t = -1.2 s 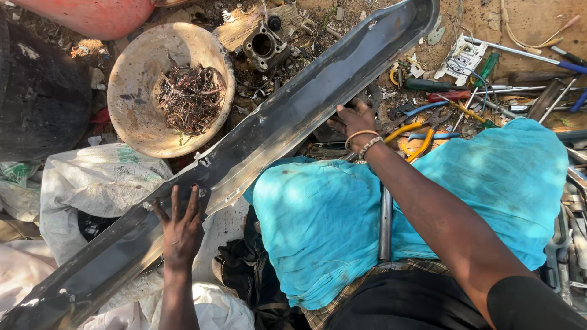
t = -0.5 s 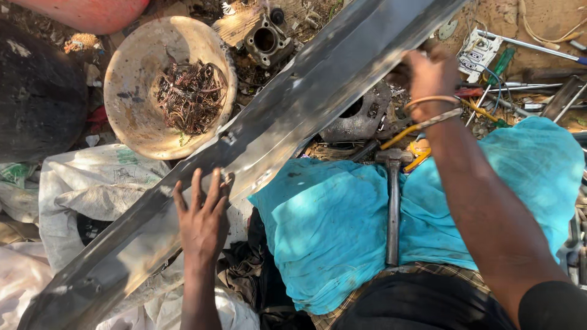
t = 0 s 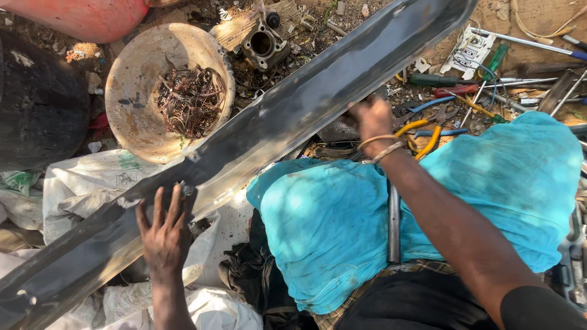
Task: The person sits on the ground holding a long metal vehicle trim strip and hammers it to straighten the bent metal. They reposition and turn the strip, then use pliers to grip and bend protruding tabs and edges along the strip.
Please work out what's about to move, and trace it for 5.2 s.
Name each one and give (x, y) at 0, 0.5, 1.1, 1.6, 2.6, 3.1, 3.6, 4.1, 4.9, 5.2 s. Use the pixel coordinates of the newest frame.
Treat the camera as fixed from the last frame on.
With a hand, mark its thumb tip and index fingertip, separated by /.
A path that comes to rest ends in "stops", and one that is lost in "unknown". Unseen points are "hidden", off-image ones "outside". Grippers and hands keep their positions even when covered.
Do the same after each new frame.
long gray metal trim strip: (229, 158) (214, 168) (214, 166) (219, 164) (222, 162) (225, 162) (220, 164) stops
screwdriver with yellow shaft and green handle: (480, 109) (480, 109) (480, 109) (480, 109) (480, 109) (454, 101) (427, 93) (415, 79) (420, 63) (417, 55)
left hand: (182, 213)/(189, 199) (161, 235)/(167, 214) (294, 108)/(263, 83) (301, 111)/(266, 82) (291, 113)/(264, 80) stops
right hand: (351, 103)/(353, 93) (306, 126)/(311, 121) (307, 127)/(311, 125) (383, 164)/(391, 154) (395, 172)/(402, 161) (466, 112)/(468, 106) (426, 108)/(430, 91) (432, 88)/(422, 74) (440, 64)/(434, 54) (437, 56)/(429, 47)

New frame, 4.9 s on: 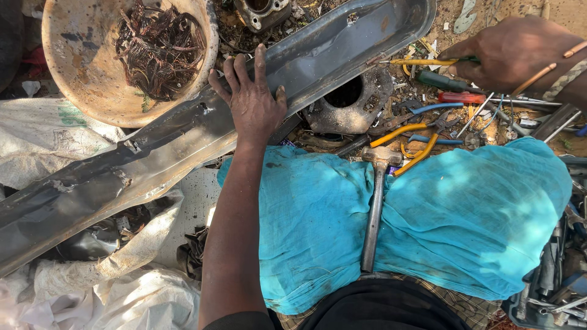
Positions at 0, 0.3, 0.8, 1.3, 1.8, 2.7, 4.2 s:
screwdriver with yellow shaft and green handle: (438, 62) (438, 51) (429, 79) (426, 78) (426, 70) (469, 93) (484, 122)
right hand: (460, 68)/(454, 54) (459, 57)/(450, 44) (453, 95)/(446, 83) (448, 97)/(442, 86) (456, 87)/(442, 72) (479, 119)/(485, 107) (424, 130)/(419, 107)

